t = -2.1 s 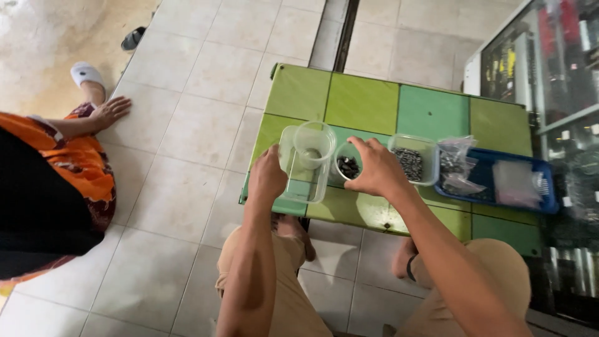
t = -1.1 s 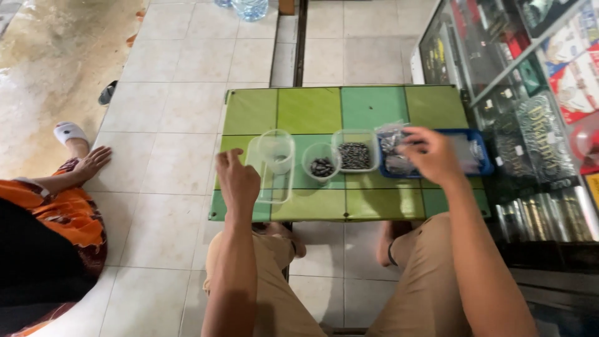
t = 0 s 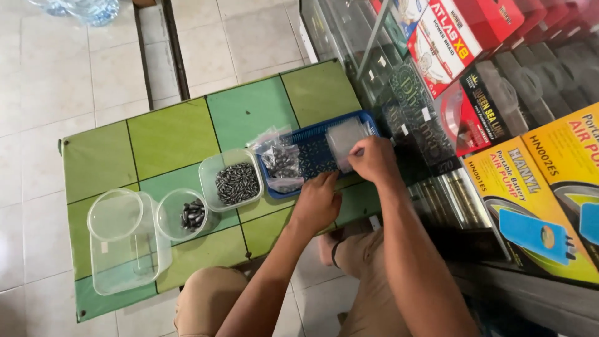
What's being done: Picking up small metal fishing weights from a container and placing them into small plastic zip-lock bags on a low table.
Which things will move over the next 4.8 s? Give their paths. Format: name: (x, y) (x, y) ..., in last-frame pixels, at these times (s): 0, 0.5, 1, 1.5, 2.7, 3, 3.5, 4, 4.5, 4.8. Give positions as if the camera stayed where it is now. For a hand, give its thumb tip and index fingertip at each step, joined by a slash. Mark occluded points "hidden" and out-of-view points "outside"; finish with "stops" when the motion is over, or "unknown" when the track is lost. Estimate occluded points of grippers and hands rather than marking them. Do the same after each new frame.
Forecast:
small clear zip-lock bag: (348, 155) (298, 168) (193, 218) (166, 241) (151, 251) (152, 244) (159, 238) (160, 240) (150, 245) (151, 244)
left hand: (339, 194)/(338, 172) (302, 178)/(290, 163) (175, 230)/(165, 214) (186, 258)/(152, 210) (162, 265)/(146, 232) (170, 249)/(153, 230) (171, 239)/(159, 232) (175, 245)/(157, 234) (160, 240)/(152, 245) (164, 240)/(151, 240)
right hand: (352, 157)/(351, 155) (298, 164)/(303, 151) (216, 213)/(214, 199) (167, 253)/(173, 241) (216, 230)/(216, 233) (191, 248)/(201, 243) (207, 223)/(207, 221) (171, 216)/(169, 212) (194, 229)/(194, 223) (201, 223)/(198, 221)

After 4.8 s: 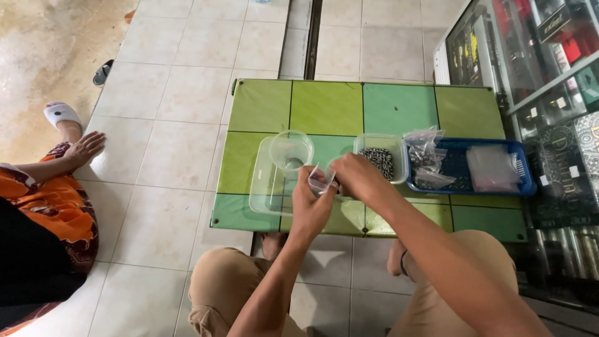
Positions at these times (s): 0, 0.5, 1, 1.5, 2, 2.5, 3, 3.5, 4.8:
left hand: (333, 183)/(323, 179) (333, 185)/(322, 175) (330, 181)/(321, 170) stops
right hand: (343, 184)/(341, 181) (340, 185)/(345, 185) (337, 170)/(334, 154) (341, 183)/(345, 183) (333, 169)/(333, 153) (334, 179)/(342, 178) (337, 163)/(335, 161) (338, 183)/(341, 184) (347, 185)/(347, 188)

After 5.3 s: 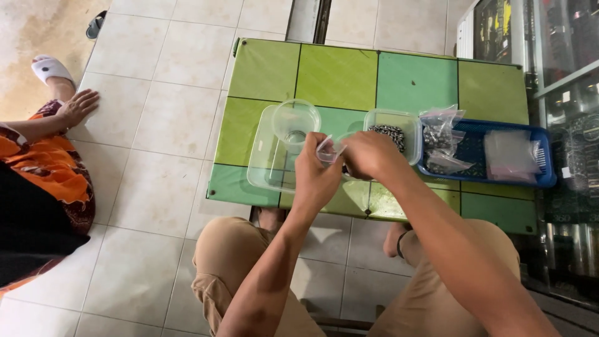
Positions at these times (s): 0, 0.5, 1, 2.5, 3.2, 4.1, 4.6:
right hand: (357, 165)/(357, 167) (362, 147)/(358, 145) (353, 174)/(353, 171) (361, 154)/(364, 161) (352, 144)/(354, 133) (368, 154)/(370, 158) (359, 156)/(357, 159)

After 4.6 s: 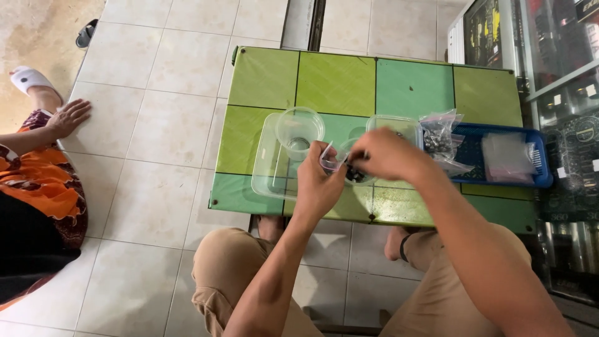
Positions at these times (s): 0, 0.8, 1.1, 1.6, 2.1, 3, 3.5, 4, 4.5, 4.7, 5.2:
right hand: (357, 164)/(355, 167) (347, 158)/(353, 162) (348, 150)/(350, 146) (360, 172)/(353, 172) (352, 166)/(360, 169) (352, 170)/(351, 168) (358, 144)/(352, 137) (347, 169)/(347, 169) (358, 150)/(361, 148) (354, 149)/(349, 139) (346, 163)/(348, 166)

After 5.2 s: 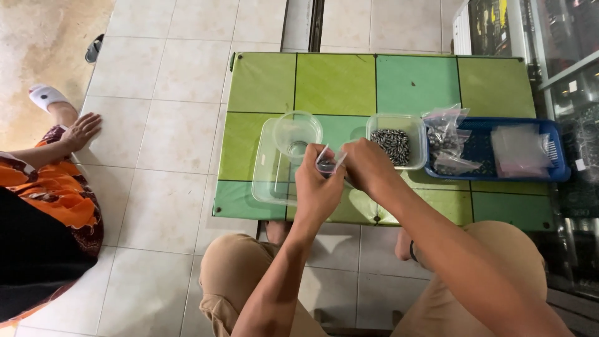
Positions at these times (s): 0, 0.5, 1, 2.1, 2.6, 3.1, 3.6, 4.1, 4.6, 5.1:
small clear zip-lock bag: (328, 162) (329, 161) (326, 161) (327, 160) (326, 160) (326, 161) (331, 163) (340, 166) (323, 164) (322, 157)
left hand: (336, 160)/(331, 157) (338, 162)/(333, 157) (337, 161)/(328, 160) (336, 164)/(330, 157) (340, 163)/(331, 156) (338, 161)/(330, 156) (342, 162)/(335, 158) (350, 170)/(341, 159) (335, 162)/(330, 156) (342, 165)/(332, 155)
right hand: (348, 164)/(351, 166) (347, 151)/(345, 130) (351, 163)/(358, 169) (354, 148)/(356, 150) (356, 175)/(357, 177) (356, 174)/(356, 174) (354, 177)/(357, 181) (356, 152)/(353, 141) (350, 176)/(348, 177) (353, 181)/(350, 183)

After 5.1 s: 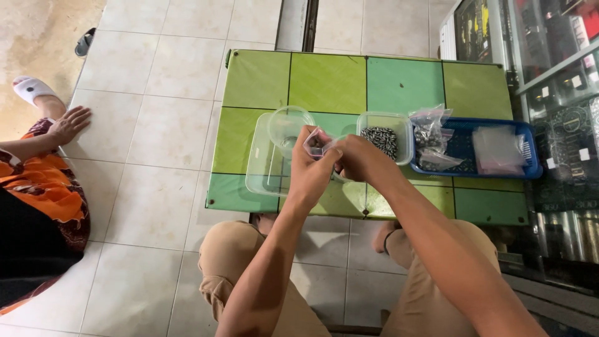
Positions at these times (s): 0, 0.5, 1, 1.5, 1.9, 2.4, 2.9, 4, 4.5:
small clear zip-lock bag: (318, 144) (314, 145) (322, 149) (322, 148) (322, 148) (330, 148) (361, 148) (460, 117) (453, 120)
left hand: (337, 152)/(328, 143) (335, 155)/(320, 141) (334, 154)/(325, 144) (333, 151)/(326, 144) (330, 154)/(325, 144) (348, 154)/(329, 135) (354, 127)/(364, 133) (441, 196)/(443, 165) (439, 202)/(443, 169)
right hand: (347, 172)/(344, 173) (348, 172)/(345, 170) (349, 132)/(348, 136) (347, 170)/(346, 170) (348, 172)/(344, 175) (338, 148)/(335, 144) (389, 142)/(388, 130) (479, 106)/(481, 105) (514, 136)/(509, 125)

